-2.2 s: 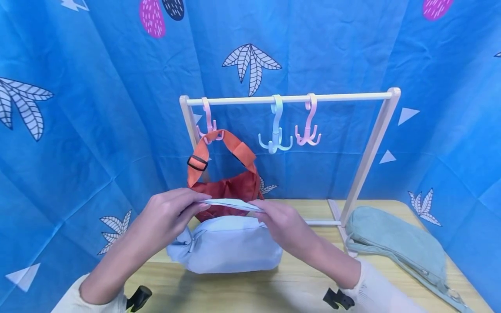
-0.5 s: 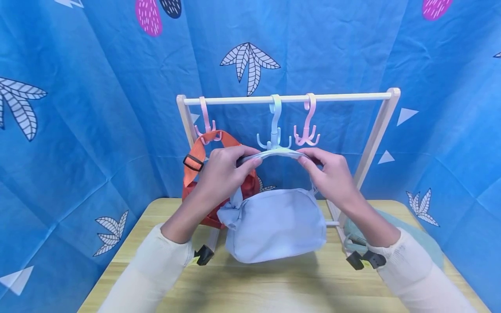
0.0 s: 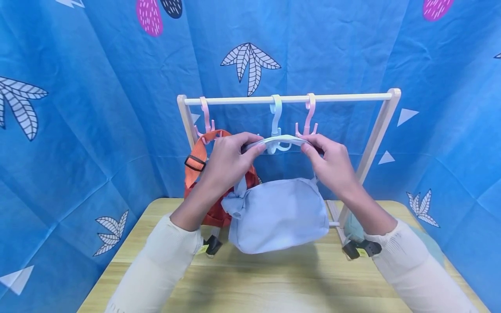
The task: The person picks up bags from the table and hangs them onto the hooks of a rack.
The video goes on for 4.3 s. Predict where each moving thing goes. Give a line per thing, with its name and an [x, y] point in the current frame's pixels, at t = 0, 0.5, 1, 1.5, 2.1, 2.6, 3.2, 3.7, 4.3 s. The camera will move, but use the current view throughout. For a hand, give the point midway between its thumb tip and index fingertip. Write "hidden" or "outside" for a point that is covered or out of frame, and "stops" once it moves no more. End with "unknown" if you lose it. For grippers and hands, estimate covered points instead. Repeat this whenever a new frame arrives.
light blue shoulder bag: [279, 215] [286, 208] [284, 206] [284, 211] [281, 217] [274, 220] stops
left hand: [261, 142] [262, 134] [259, 136] [257, 142] [256, 149] [254, 155] [250, 158] [245, 163] [243, 166]
right hand: [298, 142] [299, 133] [297, 131] [295, 139] [294, 150] [291, 161] [288, 166] [290, 168] [292, 173]

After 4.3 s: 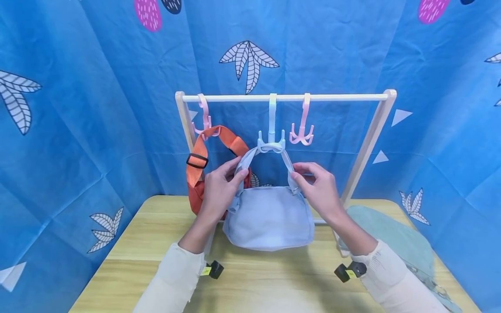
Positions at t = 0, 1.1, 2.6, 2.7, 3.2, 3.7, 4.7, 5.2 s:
left hand: [240, 164] [236, 170] [250, 183] [252, 184] [255, 189] [259, 194] [276, 206] [283, 211]
right hand: [289, 171] [295, 177] [311, 191] [312, 192] [318, 200] [327, 205] [344, 220] [351, 228]

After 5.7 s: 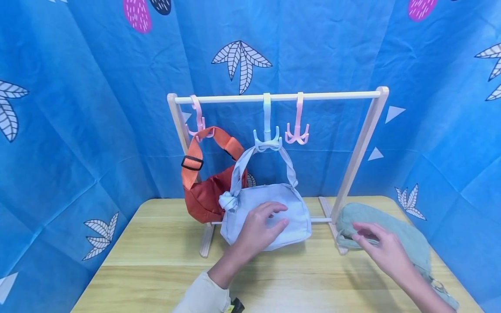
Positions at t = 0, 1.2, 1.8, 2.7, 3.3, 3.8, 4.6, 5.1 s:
left hand: [285, 215] [304, 229] [313, 235] [323, 242] [328, 246] [333, 250] [349, 258] [362, 268]
right hand: [351, 231] [362, 246] [371, 250] [384, 256] [384, 259] [384, 264] [380, 272] [376, 279]

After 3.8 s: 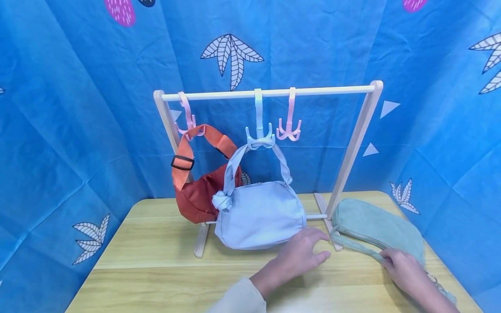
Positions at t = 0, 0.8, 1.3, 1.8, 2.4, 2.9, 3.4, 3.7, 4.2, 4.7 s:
green shoulder bag: [380, 227] [380, 227] [381, 228] [381, 227] [381, 228] [382, 228] [383, 231] [382, 232] [380, 237] [381, 244]
left hand: [328, 247] [344, 255] [357, 265] [356, 270] [363, 282] [364, 289] [363, 281] [363, 271] [361, 254] [358, 245]
right hand: [379, 260] [374, 268] [371, 274] [369, 280] [366, 281] [371, 288] [385, 291] [386, 284] [389, 260] [390, 247]

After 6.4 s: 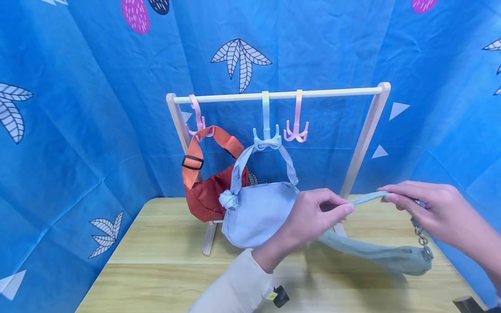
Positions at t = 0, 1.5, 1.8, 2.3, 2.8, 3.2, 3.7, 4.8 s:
green shoulder bag: [376, 254] [355, 237] [320, 230] [313, 224] [311, 220] [309, 218] [307, 219] [303, 227]
left hand: [350, 208] [303, 154] [296, 145] [284, 134] [278, 128] [277, 125] [278, 128] [287, 140]
right hand: [380, 197] [333, 146] [326, 139] [315, 129] [308, 124] [307, 122] [308, 125] [313, 139]

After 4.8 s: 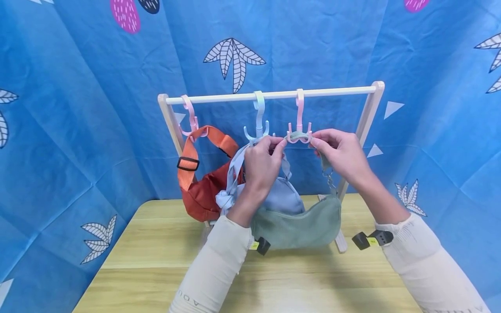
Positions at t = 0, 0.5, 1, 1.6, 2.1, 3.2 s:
green shoulder bag: [299, 228] [300, 230] [299, 231] [300, 233] [303, 234] [305, 237]
left hand: [281, 140] [289, 145] [288, 153] [283, 167] [279, 177] [267, 194]
right hand: [308, 139] [315, 146] [320, 155] [324, 165] [332, 169] [338, 176]

